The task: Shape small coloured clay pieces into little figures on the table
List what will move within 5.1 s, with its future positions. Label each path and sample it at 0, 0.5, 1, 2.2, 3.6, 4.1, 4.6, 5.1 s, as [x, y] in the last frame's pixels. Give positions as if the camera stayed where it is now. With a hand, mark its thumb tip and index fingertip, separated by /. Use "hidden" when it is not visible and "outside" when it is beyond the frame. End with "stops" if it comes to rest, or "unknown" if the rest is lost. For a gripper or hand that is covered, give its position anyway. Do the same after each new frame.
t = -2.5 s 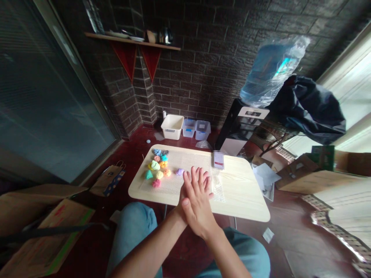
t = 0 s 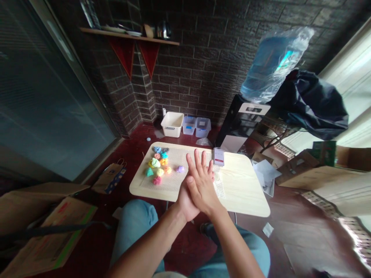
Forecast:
right hand: [183, 183]/[184, 160] [181, 182]/[182, 159] [183, 176]/[183, 156] [193, 181]/[192, 177] [197, 183]/[198, 180] [197, 183]/[197, 180] [196, 182]/[198, 179] [203, 181]/[203, 178]

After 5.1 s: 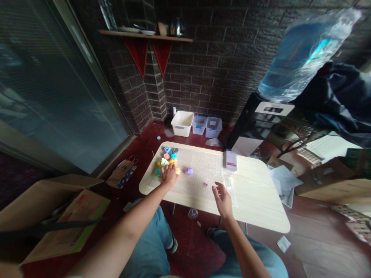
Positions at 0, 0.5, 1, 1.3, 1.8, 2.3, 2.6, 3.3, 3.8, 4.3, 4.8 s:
orange clay lump: [177, 171] [178, 167] [192, 177] [192, 181] [196, 188] [199, 197] [199, 200] [198, 202] [200, 203] [198, 207] [198, 197]
tiny orange clay piece: hidden hidden hidden hidden hidden hidden hidden hidden hidden [210, 203] [215, 185]
left hand: [181, 171]/[178, 166] [181, 172]/[181, 166] [195, 184]/[191, 168] [196, 190]/[191, 172] [197, 192]/[196, 177] [200, 199]/[200, 184] [203, 209]/[200, 185] [202, 215]/[203, 188] [202, 218]/[205, 193] [199, 215]/[205, 206] [200, 204]/[201, 200]
right hand: [214, 187]/[214, 183] [213, 192]/[212, 189] [200, 183]/[200, 177] [199, 189]/[200, 181] [206, 195]/[204, 190] [211, 200]/[210, 200] [211, 207]/[209, 206] [214, 214]/[207, 207] [211, 210]/[207, 205] [212, 204]/[210, 204] [223, 181]/[220, 183]

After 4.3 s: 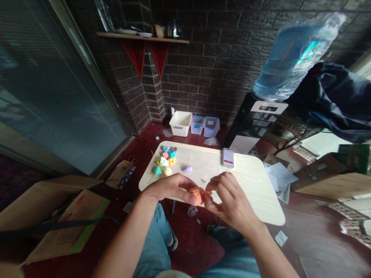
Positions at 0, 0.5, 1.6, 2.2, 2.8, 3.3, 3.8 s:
orange clay lump: [196, 195] [196, 189] [182, 182] [179, 178] [174, 174] stops
tiny orange clay piece: [207, 193] [212, 177] [219, 176] [215, 178] [202, 188] [200, 188] hidden
left hand: [197, 204]/[203, 196] [198, 196]/[199, 193] [183, 183]/[183, 181] [193, 171]/[192, 165] [203, 172]/[209, 171] [200, 174]/[206, 173] [199, 176]/[209, 165]
right hand: [208, 194]/[206, 194] [219, 174]/[217, 176] [220, 174]/[219, 173] [219, 176]/[218, 178] [202, 189]/[198, 187] [205, 187]/[201, 183] [181, 187]/[183, 165]

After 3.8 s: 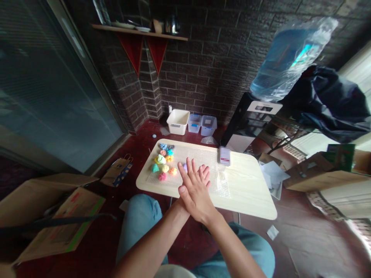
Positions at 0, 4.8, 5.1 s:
left hand: [197, 172]/[207, 162] [195, 175]/[209, 167] [193, 178]/[213, 170]

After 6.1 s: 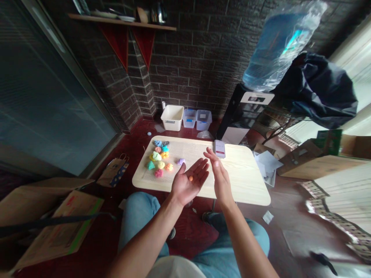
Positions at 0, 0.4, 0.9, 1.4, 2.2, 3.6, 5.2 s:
left hand: [188, 162]/[203, 159] [184, 161]/[200, 157] [187, 164]/[198, 155] [175, 167]/[185, 154] [183, 172]/[194, 160] unknown
right hand: [213, 164]/[204, 155] [192, 183]/[190, 174] [179, 181]/[182, 158] [171, 180]/[176, 156] [174, 188]/[179, 162] [173, 192]/[179, 162] [174, 181]/[180, 153]

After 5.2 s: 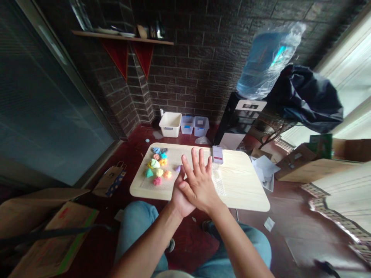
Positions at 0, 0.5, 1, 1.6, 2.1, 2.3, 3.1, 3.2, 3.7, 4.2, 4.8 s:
tiny orange clay piece: hidden hidden hidden hidden hidden hidden [195, 186] [195, 183] [192, 184] [189, 197] [187, 197]
right hand: [172, 189]/[178, 160] [172, 193]/[177, 163] [175, 187]/[181, 159] [173, 189]/[176, 160] [179, 182]/[182, 157] [177, 182]/[180, 156] [213, 155]/[198, 146] [216, 155]/[200, 146] [195, 181]/[192, 176] [188, 197]/[185, 190] [190, 196]/[188, 193]

